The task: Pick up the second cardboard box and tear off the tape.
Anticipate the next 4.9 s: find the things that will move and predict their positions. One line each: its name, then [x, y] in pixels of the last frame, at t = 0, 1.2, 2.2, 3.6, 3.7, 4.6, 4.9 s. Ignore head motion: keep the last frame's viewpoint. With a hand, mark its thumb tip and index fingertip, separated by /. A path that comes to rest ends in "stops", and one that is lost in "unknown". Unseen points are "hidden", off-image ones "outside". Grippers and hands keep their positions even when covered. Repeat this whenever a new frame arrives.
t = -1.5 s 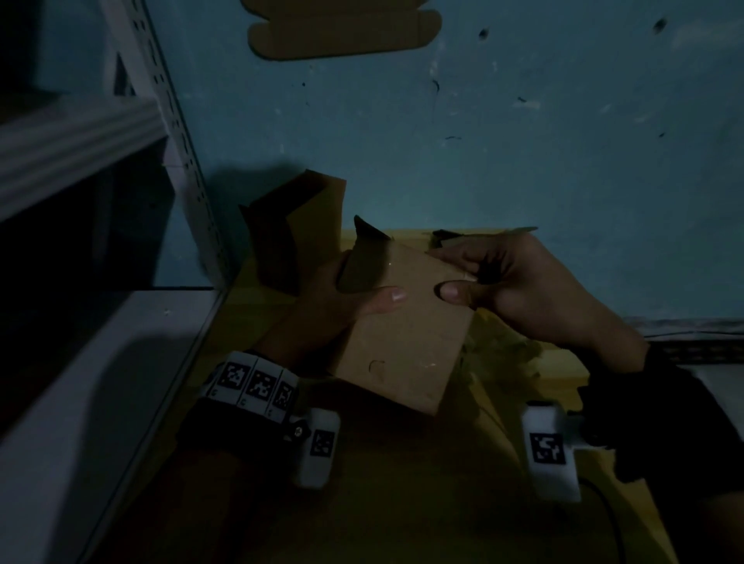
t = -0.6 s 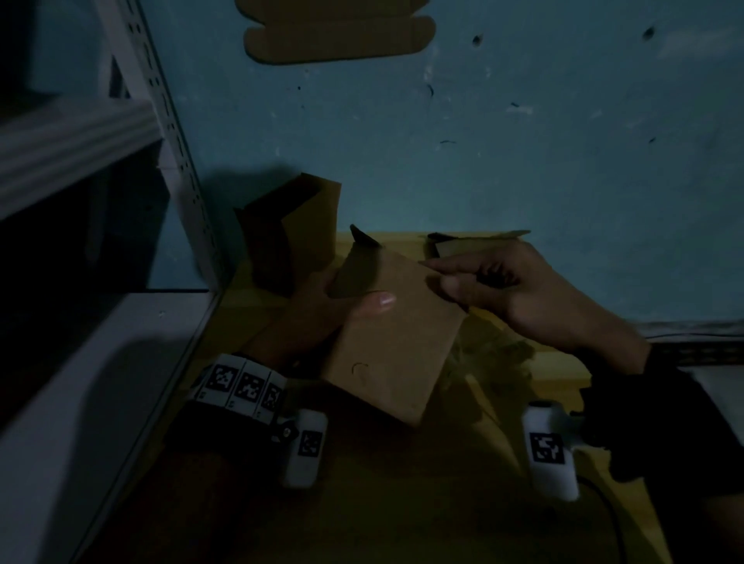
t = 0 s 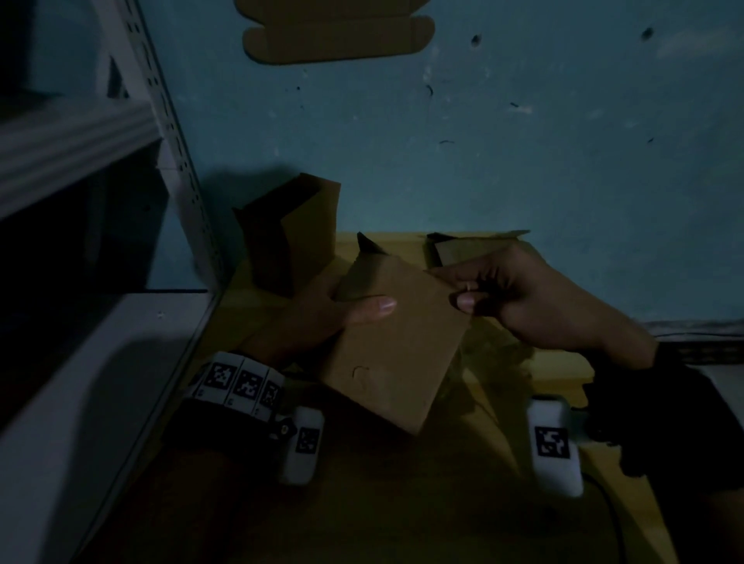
strip of clear packing tape: hidden [459, 304] [461, 286] [457, 299] stops
left hand: [395, 302]/[390, 291] [383, 301]/[384, 292] [386, 295]/[377, 280] [388, 288]/[380, 269] [392, 290]/[381, 271] [398, 290]/[387, 279] [397, 293]/[387, 284]
right hand: [453, 295]/[418, 275] [453, 297]/[456, 304] [475, 258]/[465, 281] [445, 285]/[474, 303] [445, 283]/[477, 302] [437, 282]/[460, 308] [447, 274]/[462, 307]

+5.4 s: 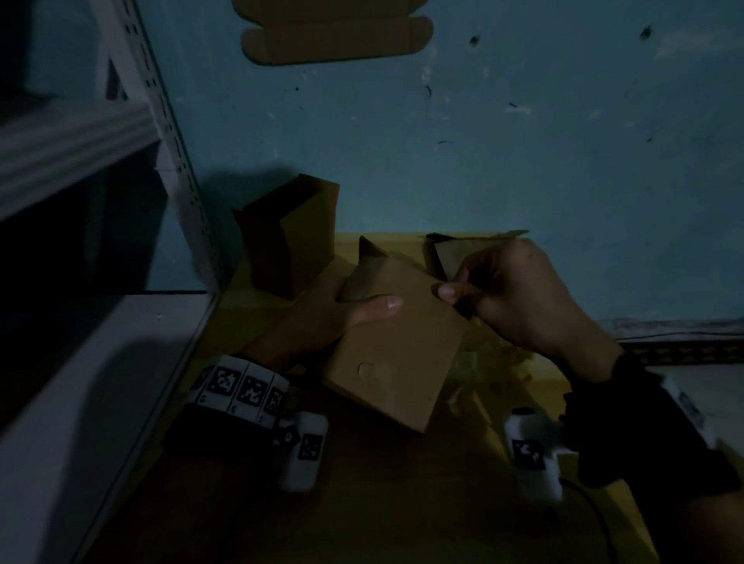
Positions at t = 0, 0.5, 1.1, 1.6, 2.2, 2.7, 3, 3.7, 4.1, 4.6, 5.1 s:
small brown cardboard box: [395, 340] [394, 338] [389, 309] [387, 310] [392, 307] [391, 312] [392, 299] [381, 285] [389, 290] [386, 304] [377, 298]
strip of clear packing tape: [464, 308] [461, 305] [456, 264] [442, 257] [445, 253] [448, 251] [454, 239] [441, 229] [450, 229] [457, 232] [457, 257]
left hand: [406, 299]/[394, 293] [398, 298]/[390, 295] [391, 283]/[370, 254] [391, 286]/[368, 251] [393, 277]/[370, 246] [389, 283]/[369, 255] [383, 289]/[364, 252] [381, 296]/[355, 231] [368, 291]/[357, 240] [355, 262]/[357, 246] [329, 272]/[344, 238]
right hand: [437, 288]/[465, 308] [448, 273]/[468, 302] [483, 227]/[478, 245] [435, 275]/[450, 266] [454, 253]/[460, 262] [460, 251]/[465, 264] [480, 231]/[477, 239] [438, 283]/[463, 255] [483, 228]/[479, 235] [511, 215]/[492, 208] [472, 242]/[474, 237]

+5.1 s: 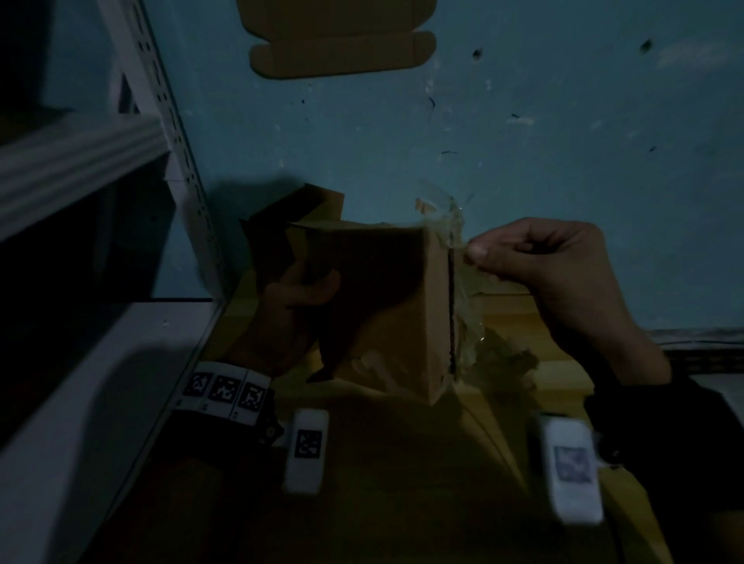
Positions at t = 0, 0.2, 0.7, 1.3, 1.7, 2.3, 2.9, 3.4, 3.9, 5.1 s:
small brown cardboard box: [382, 308] [378, 306] [376, 300] [389, 314] [371, 303] [369, 300] [391, 283] [388, 285] [381, 285] [361, 272]
strip of clear packing tape: [462, 267] [459, 269] [448, 266] [504, 250] [489, 263] [469, 264] [451, 278] [454, 275] [448, 286] [515, 280]
left hand: [336, 283]/[350, 248] [336, 279]/[350, 247] [342, 263]/[352, 245] [344, 286]/[354, 259] [333, 275]/[338, 243] [352, 280]/[338, 242] [376, 325]/[362, 251] [369, 335]/[352, 271] [382, 332]/[356, 269] [370, 318]/[346, 294]
right hand: [477, 253]/[478, 248] [495, 235]/[484, 257] [445, 308]/[448, 280] [521, 247]/[523, 228] [518, 262]/[507, 244] [483, 255]/[483, 260] [447, 269]/[460, 280] [453, 266]/[455, 266] [448, 287]/[450, 282] [534, 243]/[513, 253]

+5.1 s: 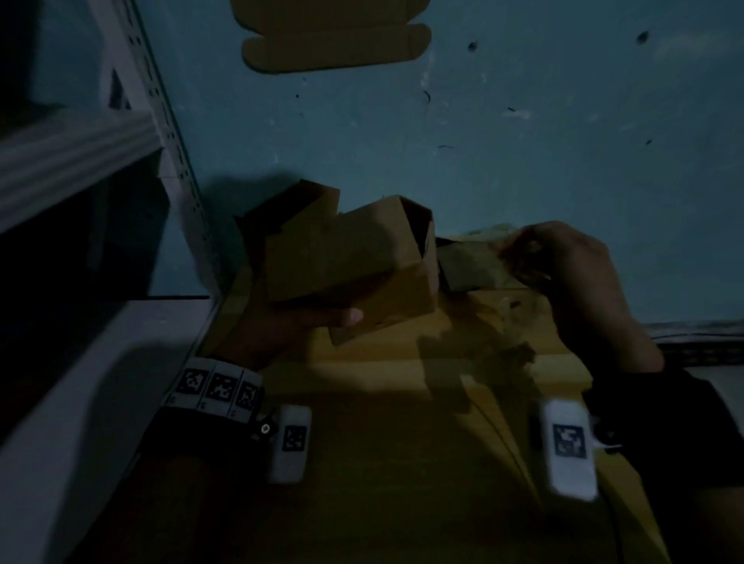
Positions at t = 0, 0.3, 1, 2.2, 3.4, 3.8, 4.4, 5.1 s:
small brown cardboard box: [356, 267] [352, 266] [354, 271] [380, 306] [385, 312] [395, 311] [420, 268] [395, 281]
strip of clear packing tape: [509, 273] [501, 298] [535, 376] [545, 367] stops
left hand: [365, 313]/[341, 289] [356, 301]/[321, 262] [367, 308]/[341, 275] [355, 280]/[349, 256] [377, 281]/[354, 242] [364, 286]/[357, 248] [374, 293]/[352, 227] [378, 305]/[353, 243]
right hand: [529, 236]/[508, 247] [533, 288]/[526, 280] [516, 370]/[530, 308] [455, 291]/[437, 282] [424, 291]/[431, 263] [428, 287]/[436, 272] [449, 271]/[475, 284] [417, 296]/[446, 278]

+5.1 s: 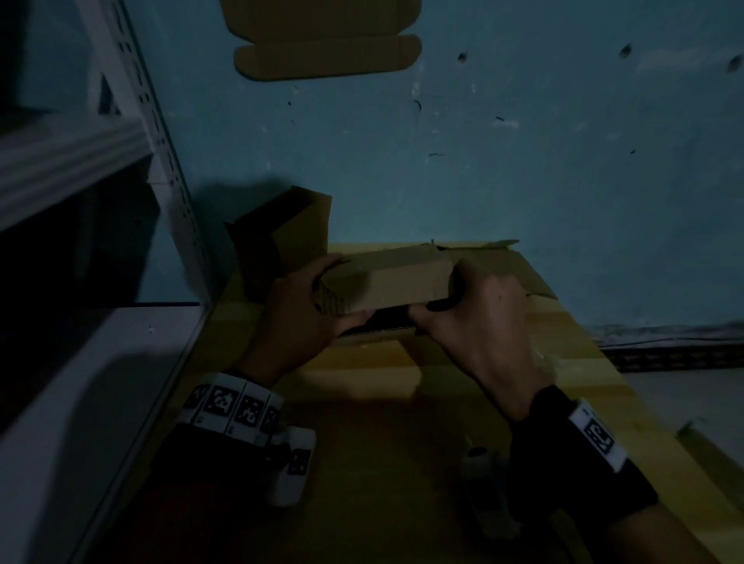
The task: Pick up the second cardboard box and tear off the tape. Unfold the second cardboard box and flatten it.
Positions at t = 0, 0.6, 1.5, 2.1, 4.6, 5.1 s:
small brown cardboard box: [386, 288] [381, 290] [376, 247] [389, 280] [493, 261] [459, 260]
left hand: [370, 313]/[344, 251] [348, 315]/[339, 250] [358, 288]/[335, 263] [352, 287]/[323, 231] [256, 252]/[246, 244] [255, 253]/[246, 244]
right hand: [408, 304]/[437, 286] [432, 284]/[432, 293] [481, 228]/[454, 251] [440, 269]/[449, 246] [493, 276]/[493, 270] [497, 270]/[486, 274]

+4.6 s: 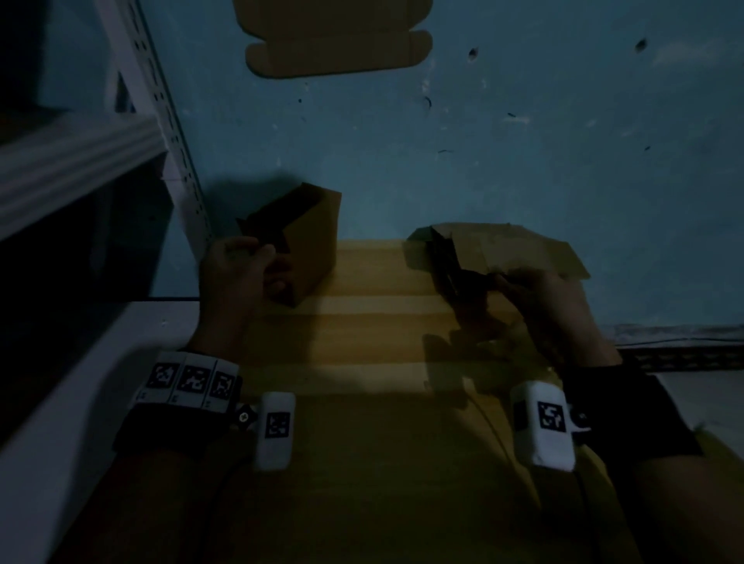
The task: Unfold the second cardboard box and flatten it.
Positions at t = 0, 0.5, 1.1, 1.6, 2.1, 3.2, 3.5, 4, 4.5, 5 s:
small brown cardboard box: [502, 258] [466, 256] [465, 254] [504, 252] stops
small brown cardboard box: [295, 243] [295, 243] [297, 241] [284, 235] [367, 280] [412, 235] [409, 238] [407, 242] [403, 251] [400, 269]
left hand: [267, 248]/[258, 240] [267, 248]/[258, 240] [287, 245]/[272, 222] [283, 256]/[263, 253] [304, 262]/[311, 269] [383, 295]/[373, 266] [381, 295]/[374, 275] [382, 295]/[377, 283] [374, 305]/[373, 299] [377, 293]/[356, 250]
right hand: [503, 273]/[503, 267] [507, 268]/[496, 271] [467, 273]/[499, 234] [450, 286]/[466, 253] [432, 268]/[426, 269] [426, 269]/[443, 253] [412, 268]/[440, 263] [409, 271]/[458, 258] [402, 283]/[452, 265] [421, 270]/[467, 252]

